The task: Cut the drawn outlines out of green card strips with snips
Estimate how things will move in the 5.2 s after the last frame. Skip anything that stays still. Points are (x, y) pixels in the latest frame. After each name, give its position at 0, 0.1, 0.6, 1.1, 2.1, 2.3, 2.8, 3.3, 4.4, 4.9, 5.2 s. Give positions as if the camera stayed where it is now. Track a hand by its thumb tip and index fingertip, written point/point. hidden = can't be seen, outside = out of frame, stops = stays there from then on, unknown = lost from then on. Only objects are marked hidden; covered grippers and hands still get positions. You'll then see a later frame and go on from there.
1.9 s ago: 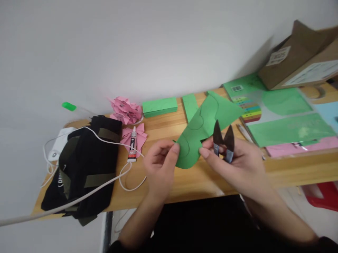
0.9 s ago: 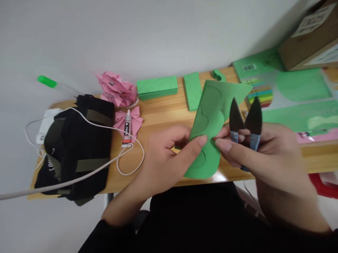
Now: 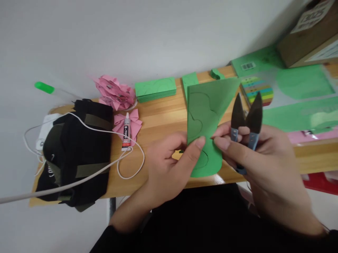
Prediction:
green card strip with drawn scalloped outline: (204, 131) (205, 130) (210, 128) (203, 131) (213, 140) (214, 140) (216, 140) (208, 135) (207, 147) (210, 150) (210, 153)
blue-handled snips: (245, 132) (245, 132) (245, 129) (254, 127) (261, 135) (262, 135) (262, 133) (258, 136) (240, 136) (246, 138) (244, 137)
left hand: (204, 143)/(197, 161) (205, 143)/(197, 160) (206, 141)/(202, 160) (202, 139)/(199, 155) (214, 143)/(205, 161) (215, 142)/(204, 162) (216, 143)/(208, 161) (208, 137)/(201, 154) (201, 113)/(191, 135) (207, 116)/(188, 146) (206, 115)/(185, 145)
right hand: (212, 139)/(220, 141) (211, 140)/(219, 143) (210, 137)/(220, 141) (217, 135)/(224, 140) (217, 146)/(227, 153) (217, 147)/(229, 153) (221, 147)/(234, 154) (224, 143)/(234, 153) (212, 144)/(222, 154) (218, 150)/(228, 160) (218, 146)/(227, 158)

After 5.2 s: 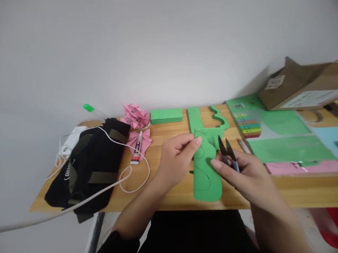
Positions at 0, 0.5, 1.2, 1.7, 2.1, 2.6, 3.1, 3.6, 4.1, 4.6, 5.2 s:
green card strip with drawn scalloped outline: (206, 165) (205, 178) (205, 178) (199, 172) (201, 184) (209, 190) (212, 190) (212, 187) (212, 183) (209, 182) (208, 187)
blue-handled snips: (229, 156) (223, 163) (225, 167) (231, 170) (227, 170) (224, 165) (223, 162) (221, 158) (218, 152) (217, 151) (220, 155)
left hand: (203, 138)/(188, 158) (203, 139)/(196, 156) (205, 144)/(191, 164) (201, 146)/(189, 164) (204, 150)/(199, 166) (208, 152)/(203, 167) (208, 151)/(203, 169) (208, 149)/(199, 167) (206, 146)/(197, 164) (205, 145)/(199, 163) (208, 148)/(199, 167)
right hand: (211, 160)/(219, 172) (222, 153)/(222, 175) (219, 146)/(231, 186) (219, 148)/(215, 177) (217, 148)/(228, 183) (218, 147)/(230, 180) (219, 146)/(228, 177) (217, 142)/(227, 175) (215, 141)/(225, 171) (214, 140)/(226, 170) (218, 145)/(230, 174)

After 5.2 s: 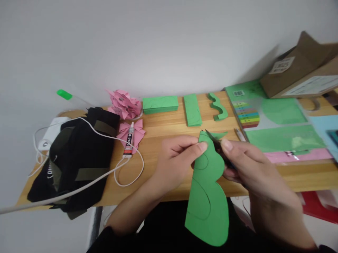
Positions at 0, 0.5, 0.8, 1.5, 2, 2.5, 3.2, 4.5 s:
green card strip with drawn scalloped outline: (208, 187) (207, 190) (207, 191) (203, 198) (204, 200) (200, 202) (196, 202) (187, 200)
blue-handled snips: (222, 150) (225, 153) (224, 154) (226, 157) (228, 158) (226, 161) stops
left hand: (209, 143)/(197, 164) (212, 147)/(195, 167) (211, 147)/(196, 168) (211, 151)/(202, 167) (213, 153)/(202, 169) (212, 155)/(200, 171) (215, 157)/(197, 173) (211, 162)/(194, 176)
right hand: (221, 140)/(231, 170) (223, 142)/(236, 172) (222, 143)/(235, 173) (224, 147)/(240, 179) (226, 148)/(243, 181) (225, 151)/(246, 184) (222, 149)/(244, 180) (222, 152)/(247, 181)

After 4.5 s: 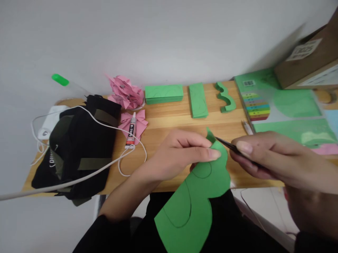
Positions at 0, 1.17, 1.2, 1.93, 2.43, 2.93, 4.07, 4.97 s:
green card strip with drawn scalloped outline: (196, 193) (199, 156) (195, 157) (173, 133) stops
blue-handled snips: (239, 151) (217, 140) (215, 141) (228, 143) stops
green card offcut: hidden (204, 147) (202, 148) (182, 157) (199, 192) (243, 193) hidden hidden
green paper pack in plastic sleeve: (285, 110) (285, 110) (285, 110) (285, 110) (285, 110) (285, 110) (306, 103) (320, 63)
left hand: (224, 154)/(204, 168) (195, 144)/(188, 153) (191, 144)/(185, 153) (166, 126)/(163, 132) (194, 190)/(197, 185) (243, 192)/(242, 185) (318, 111)/(307, 106) outside
right hand: (238, 144)/(261, 175) (203, 140)/(207, 147) (202, 141)/(206, 147) (200, 145)/(204, 149) (214, 188)/(228, 206) (263, 194)/(237, 196) unknown

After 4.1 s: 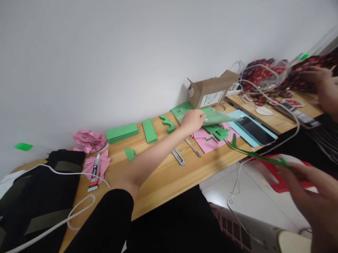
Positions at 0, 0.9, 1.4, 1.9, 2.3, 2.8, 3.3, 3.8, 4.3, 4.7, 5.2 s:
green card strip with drawn scalloped outline: (130, 154) (130, 154) (130, 154) (130, 154) (130, 154) (133, 159) (132, 160) (133, 165) (133, 164) stops
green paper pack in plastic sleeve: (207, 115) (202, 96) (206, 96) (204, 122) stops
left hand: (206, 119)/(203, 118) (192, 83)/(195, 88) (196, 86)/(198, 92) (215, 154)/(212, 145) (161, 157)/(163, 153) (132, 163)/(131, 153) (130, 161)/(129, 151) (134, 170)/(134, 159) (131, 167)/(130, 168) (136, 166)/(138, 164) (136, 166)/(137, 169)

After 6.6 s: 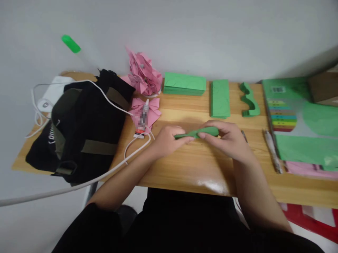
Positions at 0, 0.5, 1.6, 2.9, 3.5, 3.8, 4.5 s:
green card strip with drawn scalloped outline: (197, 133) (203, 134) (264, 202) (243, 166) (278, 172) (264, 158) (267, 127)
left hand: (194, 139)/(184, 146) (206, 144)/(192, 148) (253, 214)/(230, 223) (235, 165)/(223, 180) (227, 174)/(213, 188) (217, 171)/(204, 175) (290, 139)/(264, 151)
right hand: (197, 134)/(200, 136) (215, 133)/(212, 144) (264, 212)/(257, 173) (286, 180)/(273, 184) (311, 176)/(307, 191) (304, 171)/(293, 182) (306, 143)/(302, 153)

